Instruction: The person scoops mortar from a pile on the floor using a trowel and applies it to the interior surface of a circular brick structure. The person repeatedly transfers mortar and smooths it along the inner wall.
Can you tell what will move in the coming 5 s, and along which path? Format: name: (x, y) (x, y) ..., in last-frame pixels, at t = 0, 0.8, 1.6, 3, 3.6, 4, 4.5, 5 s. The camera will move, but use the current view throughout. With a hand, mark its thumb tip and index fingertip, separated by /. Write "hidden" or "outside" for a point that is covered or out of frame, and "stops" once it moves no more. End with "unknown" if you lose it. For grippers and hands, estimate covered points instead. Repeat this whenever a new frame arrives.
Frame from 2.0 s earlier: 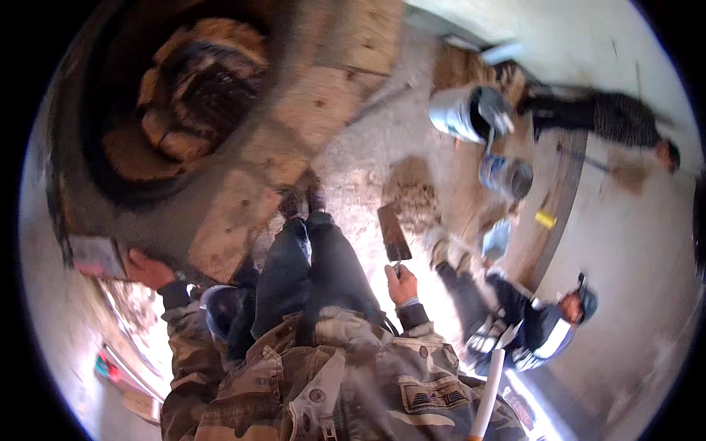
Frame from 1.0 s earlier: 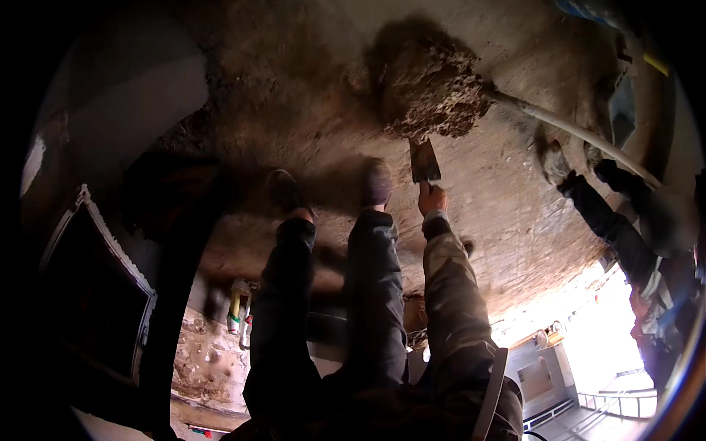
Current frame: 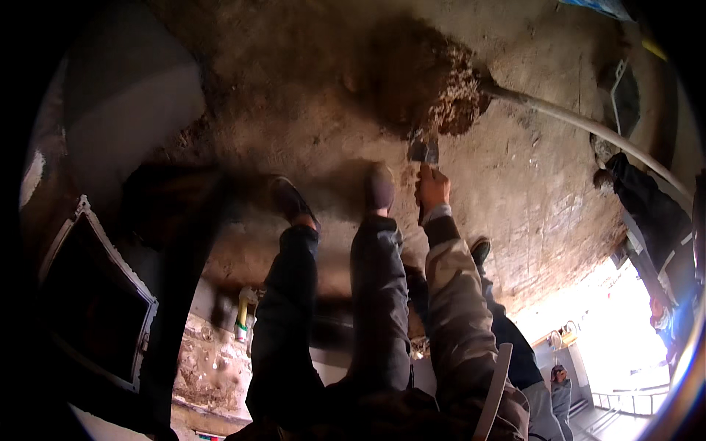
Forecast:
metal trowel with a red-tipped handle: (424, 152) (433, 141) (555, 227) hidden hidden hidden hidden hidden
left hand: (131, 399)/(126, 396) (139, 396)/(133, 394) (147, 351)/(145, 344) (133, 386)/(138, 393) (126, 390)/(133, 393) (128, 395)/(135, 401) stops
right hand: (424, 165)/(418, 177) (429, 152)/(423, 161) (515, 278)/(502, 287) unknown

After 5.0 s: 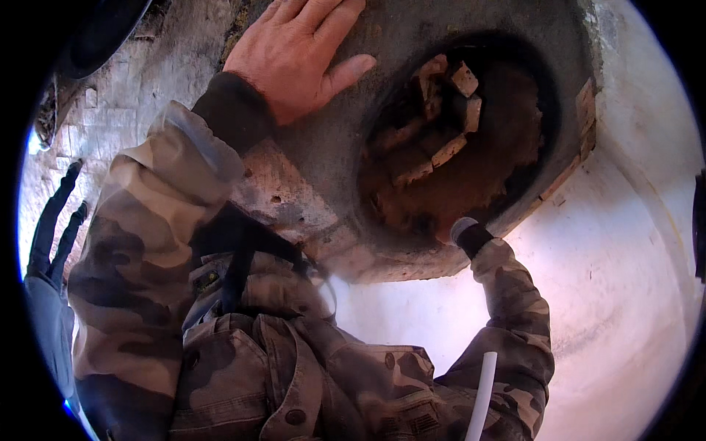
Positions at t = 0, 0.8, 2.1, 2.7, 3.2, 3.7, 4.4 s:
metal trowel with a red-tipped handle: (425, 226) (440, 229) (415, 212) (412, 203) (407, 198) (447, 242) (425, 223)
left hand: (359, 62)/(352, 1) (359, 62)/outside (361, 60)/outside (360, 61)/outside (361, 64)/outside stops
right hand: (427, 223)/(429, 219) (452, 227)/(462, 244) (430, 210)/(441, 209) (423, 209)/(427, 194) (416, 196)/(431, 205) (460, 242)/(468, 244) (438, 219)/(437, 211)

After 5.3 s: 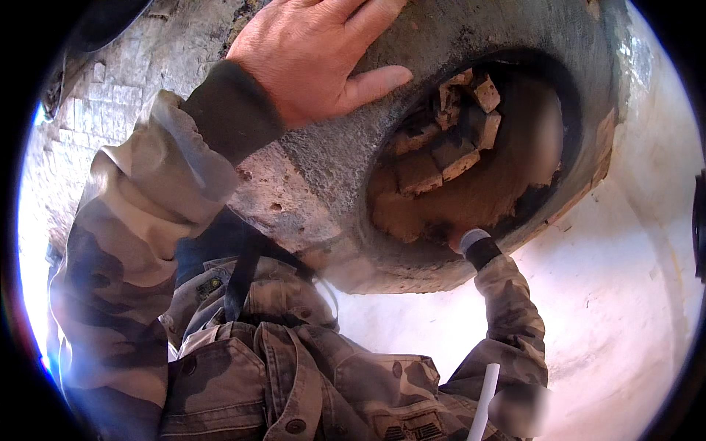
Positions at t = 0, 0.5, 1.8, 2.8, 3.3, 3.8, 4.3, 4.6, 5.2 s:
metal trowel with a red-tipped handle: (432, 233) (434, 234) (424, 244) (412, 222) (427, 204) (430, 240) (337, 303) (195, 223) (168, 194)
left hand: (394, 67)/outside (382, 55)/outside (400, 63)/outside (384, 65)/outside (386, 68)/outside (380, 65)/outside (389, 25)/outside unknown
right hand: (447, 232)/(449, 226) (449, 234)/(455, 237) (437, 245)/(446, 255) (424, 224)/(436, 218) (439, 206)/(451, 221) (447, 235)/(457, 249) (317, 316)/(320, 309) (180, 233)/(171, 228) (163, 190)/(157, 187)

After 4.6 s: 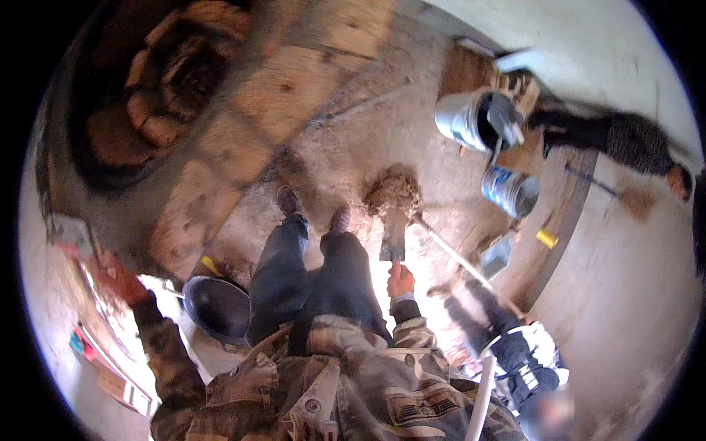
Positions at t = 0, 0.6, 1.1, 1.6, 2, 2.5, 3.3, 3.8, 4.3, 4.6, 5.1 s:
metal trowel with a red-tipped handle: (394, 243) (405, 253) (393, 233) (406, 227) (404, 207) (333, 182) (305, 150) (328, 179) (416, 215) (395, 190) (327, 115)
left hand: (108, 252)/(96, 251) (285, 237)/(283, 225) (325, 192)/(327, 188) (304, 201)/(306, 193) (327, 229)/(327, 218) (323, 220)/(321, 209) (320, 210)/(315, 200) (323, 211)/(318, 202) (325, 232)/(323, 221) (330, 237)/(327, 228) (320, 240)/(316, 231)
right hand: (395, 262)/(393, 270) (398, 258)/(394, 264) (392, 234)/(386, 238) (401, 235)/(395, 233) (401, 226)/(395, 225) (343, 202)/(342, 195) (328, 148)/(316, 155) (354, 191)/(339, 196) (398, 218)/(399, 218) (388, 204)/(387, 202) (335, 132)/(344, 130)

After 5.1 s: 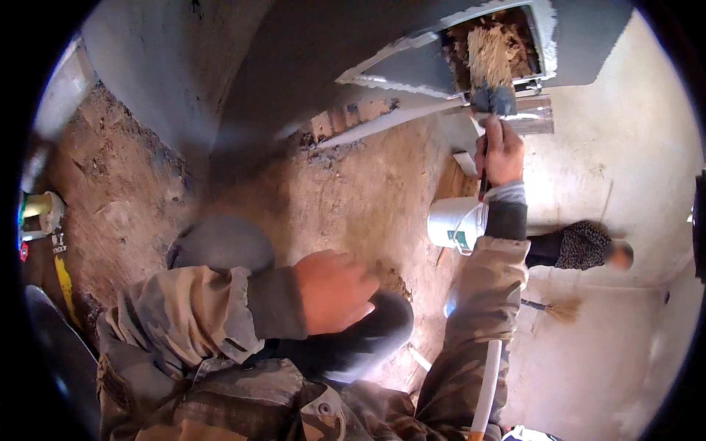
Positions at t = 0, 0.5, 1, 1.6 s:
metal trowel with a red-tipped handle: (493, 94) (517, 116) (492, 73) (502, 61)
left hand: (364, 311)/(357, 291) (365, 334)/(354, 311) (505, 186)/(483, 124) (513, 159)/(498, 94)
right hand: (492, 117)/(481, 128) (511, 141)/(507, 156) (484, 92)/(481, 102) (504, 66)/(499, 78)

